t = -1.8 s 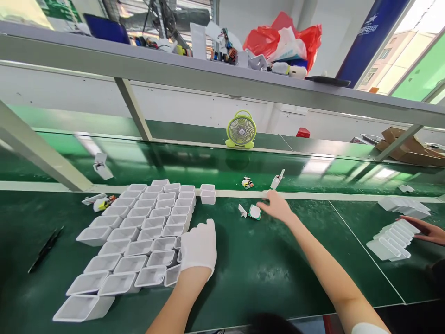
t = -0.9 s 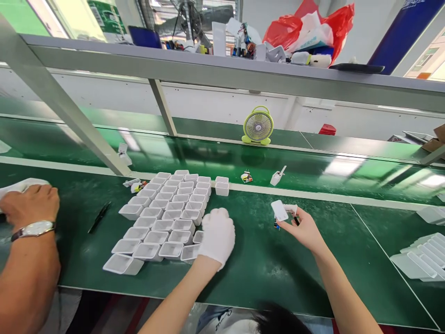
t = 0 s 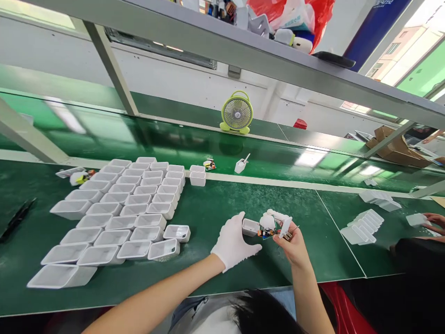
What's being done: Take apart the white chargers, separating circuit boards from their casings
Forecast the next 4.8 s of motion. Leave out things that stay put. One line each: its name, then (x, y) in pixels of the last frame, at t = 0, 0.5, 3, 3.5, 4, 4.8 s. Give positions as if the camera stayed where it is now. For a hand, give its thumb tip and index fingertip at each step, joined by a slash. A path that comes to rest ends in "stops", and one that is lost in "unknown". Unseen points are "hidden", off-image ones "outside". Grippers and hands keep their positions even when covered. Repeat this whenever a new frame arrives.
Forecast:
circuit board with wired white plug cover: (271, 224) (283, 226) hidden hidden (296, 267) (288, 263)
white charger casing: (250, 227) (258, 225) (271, 260) (271, 261) (270, 260) (268, 256)
metal tweezers: (289, 234) (304, 237) hidden hidden hidden hidden
left hand: (256, 242)/(245, 215) (268, 235)/(252, 204) (279, 279)/(285, 241) (277, 276)/(285, 241) (278, 278)/(284, 241) (280, 280)/(282, 238)
right hand: (271, 233)/(269, 215) (287, 233)/(285, 216) unknown

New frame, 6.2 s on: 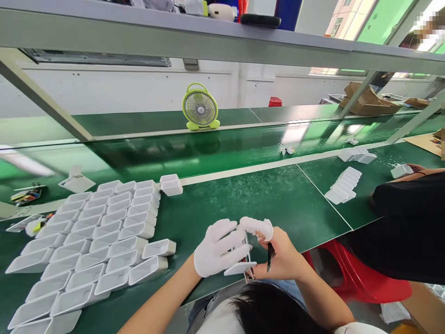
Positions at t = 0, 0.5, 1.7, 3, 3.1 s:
white charger casing: (247, 254) (228, 220) (230, 224) (228, 238) (227, 237)
metal tweezers: (270, 255) (276, 208) hidden (274, 232) hidden
left hand: (247, 250)/(244, 251) (240, 222)/(235, 211) (240, 230)/(237, 222) (234, 248)/(236, 217) (236, 249)/(236, 216)
right hand: (247, 260)/(238, 232) (288, 196)/(265, 200) (238, 230)/(230, 236) (280, 231)/(261, 228) unknown

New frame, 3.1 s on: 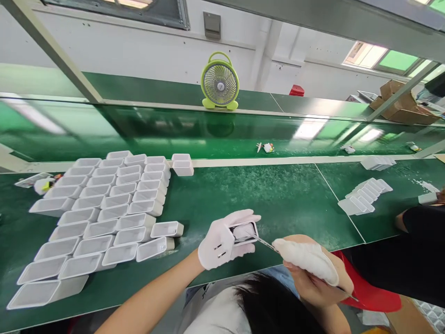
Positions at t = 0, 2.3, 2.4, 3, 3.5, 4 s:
circuit board with wired white plug cover: (243, 232) (242, 254) (241, 254) (243, 253) (241, 233) (247, 165)
white charger casing: (243, 235) (241, 256) (241, 256) (243, 254) (242, 236) (245, 172)
left hand: (253, 250)/(253, 213) (242, 293)/(264, 232) (241, 284)/(264, 232) (248, 281)/(265, 235) (250, 240)/(255, 215) (235, 209)/(226, 188)

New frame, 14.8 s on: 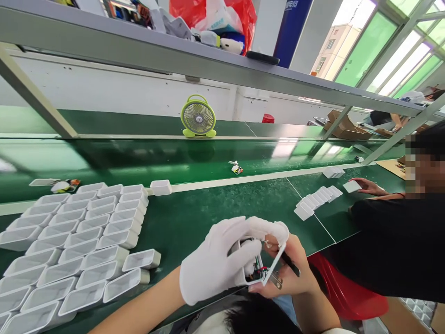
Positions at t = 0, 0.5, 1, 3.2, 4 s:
metal tweezers: (289, 263) (293, 223) (276, 257) hidden (295, 283)
circuit board with wired white plug cover: (253, 263) hidden hidden (225, 244) (226, 263)
white charger casing: (252, 264) (225, 222) (223, 214) (226, 243) (225, 263)
left hand: (255, 252)/(262, 248) (244, 236)/(232, 221) (241, 224)/(228, 220) (234, 270)/(226, 205) (229, 327)/(230, 220)
right hand: (252, 292)/(254, 243) (324, 207)/(282, 205) (245, 238)/(235, 233) (229, 195)/(230, 199) (282, 294)/(269, 291)

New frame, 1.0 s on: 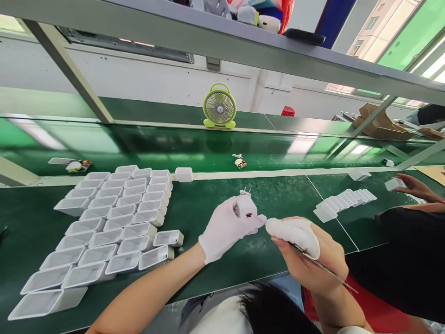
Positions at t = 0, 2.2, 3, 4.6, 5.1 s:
metal tweezers: (313, 261) hidden (342, 294) hidden hidden
circuit board with wired white plug cover: hidden (256, 238) (261, 259) (248, 166) (249, 156)
white charger casing: (247, 208) (254, 238) (256, 258) (247, 173) (249, 161)
circuit board with wired white plug cover: (240, 162) (240, 162) (240, 162) (240, 162) (244, 207)
white charger casing: (184, 173) (184, 173) (184, 173) (180, 165) (181, 167)
left hand: (266, 220)/(251, 214) (259, 264)/(257, 200) (258, 319)/(262, 216) (212, 181)/(205, 169) (202, 171)/(195, 166)
right hand: (273, 235)/(270, 230) (252, 189)/(251, 193) (329, 303)/(308, 295) (246, 176)/(248, 170) (239, 189)/(242, 184)

